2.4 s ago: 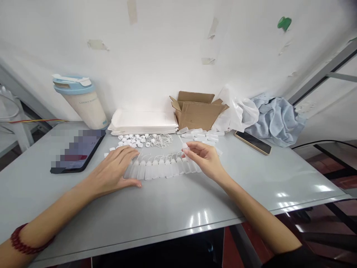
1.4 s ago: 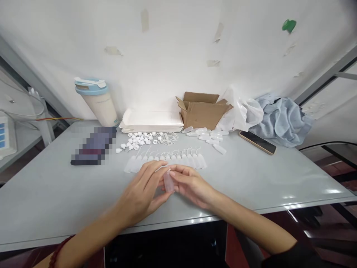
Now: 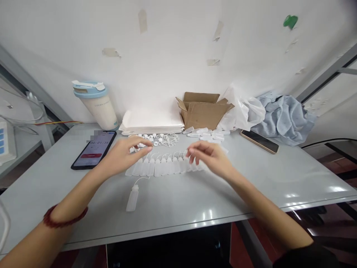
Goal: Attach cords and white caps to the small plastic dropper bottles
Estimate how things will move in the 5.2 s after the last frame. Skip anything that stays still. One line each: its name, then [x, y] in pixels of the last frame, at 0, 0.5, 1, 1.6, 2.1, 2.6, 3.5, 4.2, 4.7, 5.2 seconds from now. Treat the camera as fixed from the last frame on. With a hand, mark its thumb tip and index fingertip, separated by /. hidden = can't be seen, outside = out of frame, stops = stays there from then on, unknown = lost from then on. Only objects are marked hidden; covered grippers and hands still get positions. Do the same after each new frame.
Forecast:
translucent dropper bottle: hidden [215, 141] [213, 142] [211, 142] [181, 159] [182, 160] [184, 155] [185, 158] [184, 160] [178, 171]
white cap with thin cord: hidden hidden [158, 142] [156, 138] [175, 152] [178, 153] [182, 145] [184, 146] [184, 148] [179, 158]
left hand: [152, 147]/[152, 147] [158, 144]/[163, 145] [158, 144]/[161, 147] [159, 139]/[157, 140] [172, 152]/[175, 154] [174, 157]/[180, 159] [178, 156]/[183, 149] [184, 165]/[190, 154] [183, 165]/[191, 155] [176, 176]/[183, 164]
right hand: [189, 150]/[188, 153] [211, 137]/[208, 137] [213, 144]/[214, 141] [208, 146]/[210, 143] [182, 166]/[179, 159] [184, 164]/[178, 152] [187, 156]/[183, 149] [188, 156]/[181, 151] [185, 159]/[177, 156] [182, 170]/[171, 167]

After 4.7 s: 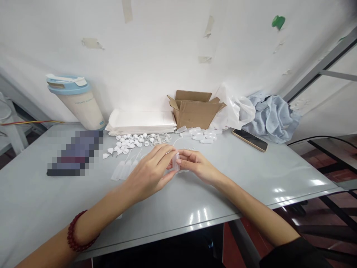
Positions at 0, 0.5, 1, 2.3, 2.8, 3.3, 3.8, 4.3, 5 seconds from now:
translucent dropper bottle: [175, 162] [171, 174] [131, 213] [130, 206] [130, 209] stops
translucent dropper bottle: hidden hidden hidden hidden [205, 138] [204, 139] [204, 142] [200, 142] [175, 162]
white cap with thin cord: [176, 148] [171, 159] [139, 188] [135, 187] stops
white cap with thin cord: hidden hidden hidden hidden hidden [155, 142] [146, 140] [143, 139] [172, 158]
left hand: [175, 167]/[182, 156] [167, 179]/[174, 166] [126, 220]/[138, 198] [131, 206]/[137, 184] [151, 142]/[151, 144] [154, 143]/[152, 147] [147, 141]/[145, 145] [144, 140]/[142, 142] [169, 159]/[167, 159]
right hand: [176, 161]/[168, 157] [173, 173]/[162, 169] [175, 169]/[167, 169] [179, 161]/[173, 161] [202, 138]/[198, 136] [204, 142]/[201, 138] [205, 144]/[200, 141] [201, 146]/[199, 143] [174, 168]/[170, 158]

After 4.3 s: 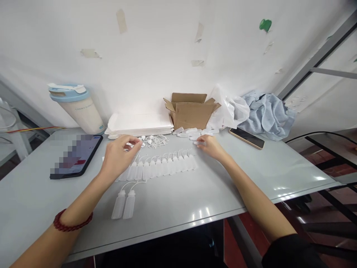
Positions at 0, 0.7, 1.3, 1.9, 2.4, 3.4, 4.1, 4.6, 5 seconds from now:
translucent dropper bottle: [197, 142] [171, 162] [170, 162] [169, 166] [172, 160] [145, 209] [139, 205] stops
white cap with thin cord: [140, 141] [168, 158] [166, 158] [165, 160] [170, 150] [148, 189] [142, 187] stops
left hand: [141, 142]/[140, 144] [165, 159]/[163, 159] [167, 157]/[167, 161] [172, 163]/[171, 167] [168, 167]/[170, 156] [142, 217]/[150, 194] [130, 215]/[137, 189] [129, 218]/[134, 193] [135, 217]/[140, 194]
right hand: [199, 146]/[196, 143] [171, 168]/[167, 158] [170, 170]/[165, 157] [169, 174]/[164, 159] [170, 164]/[170, 156] [159, 216]/[152, 204] [158, 216]/[148, 202] [157, 226]/[142, 202] [159, 226]/[142, 203]

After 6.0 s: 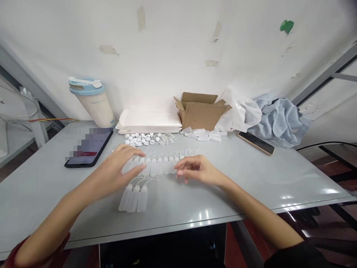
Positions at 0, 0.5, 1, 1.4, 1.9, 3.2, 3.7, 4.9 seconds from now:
translucent dropper bottle: hidden hidden hidden [202, 140] [202, 141] [201, 141] [201, 141] [178, 162]
white cap with thin cord: hidden hidden hidden hidden hidden [148, 133] [152, 137] [167, 159]
left hand: [145, 166]/[145, 158] [156, 146]/[162, 149] [147, 151]/[162, 147] [147, 149]/[162, 144] [150, 150]/[164, 148] [148, 134]/[148, 130] [152, 137]/[152, 138] [177, 156]/[172, 162]
right hand: [177, 175]/[174, 171] [203, 140]/[200, 136] [200, 142]/[193, 140] [204, 143]/[198, 138] [208, 145]/[199, 140] [205, 144]/[199, 140] [204, 144]/[198, 140] [179, 169]/[173, 154]

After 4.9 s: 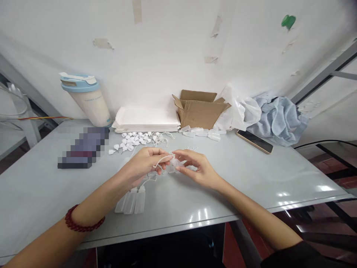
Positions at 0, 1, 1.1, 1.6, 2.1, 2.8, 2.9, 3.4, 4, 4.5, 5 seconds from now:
translucent dropper bottle: [176, 162] [179, 159] [179, 158] [178, 162] [178, 162] [177, 159] [177, 159] [178, 164] [151, 207] [149, 202] [149, 201]
white cap with thin cord: [165, 159] [174, 151] [174, 151] [175, 153] [173, 152] [175, 147] [175, 147] [179, 153] [154, 187] [152, 184] [151, 183]
left hand: [175, 156]/[171, 162] [174, 154]/[175, 166] [174, 154]/[175, 164] [178, 157]/[178, 167] [178, 158]/[178, 161] [170, 153]/[172, 149] [168, 154]/[172, 146] [178, 169]/[183, 159] [148, 215]/[156, 198] [147, 211]/[154, 194] [148, 184]/[152, 175]
right hand: [178, 169]/[171, 154] [179, 164]/[176, 153] [179, 163]/[176, 154] [175, 169]/[176, 158] [175, 169]/[177, 159] [176, 166]/[174, 152] [176, 165]/[175, 153] [177, 164]/[177, 157] [182, 152]/[180, 157] [186, 146]/[186, 152] [197, 135]/[194, 144]

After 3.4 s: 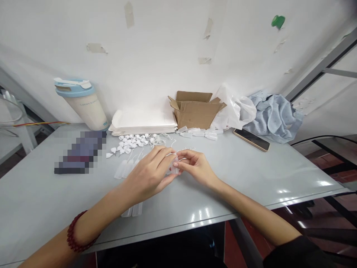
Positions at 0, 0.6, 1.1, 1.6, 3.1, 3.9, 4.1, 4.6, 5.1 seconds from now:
translucent dropper bottle: [175, 165] [148, 209] [146, 205] stops
translucent dropper bottle: hidden hidden hidden hidden [190, 136] [190, 136] [190, 134] [192, 136] [173, 151]
white cap with thin cord: [176, 154] [151, 190] [150, 186] stops
white cap with thin cord: hidden hidden hidden hidden [147, 136] [146, 134] [150, 142] [153, 139] [163, 144]
left hand: [174, 170]/[179, 160] [146, 218]/[153, 200] [145, 214]/[152, 196] [145, 187]/[149, 177] [147, 139]/[149, 139] [147, 136]/[147, 135] [151, 142]/[150, 143] [152, 142]/[152, 141] [162, 149]/[162, 148]
right hand: [173, 166]/[173, 158] [178, 153]/[177, 159] [182, 147]/[182, 153] [193, 136]/[191, 145] [193, 139]/[186, 136] [190, 140]/[185, 140] [192, 139]/[187, 136] [192, 137]/[192, 137] [177, 156]/[184, 156]

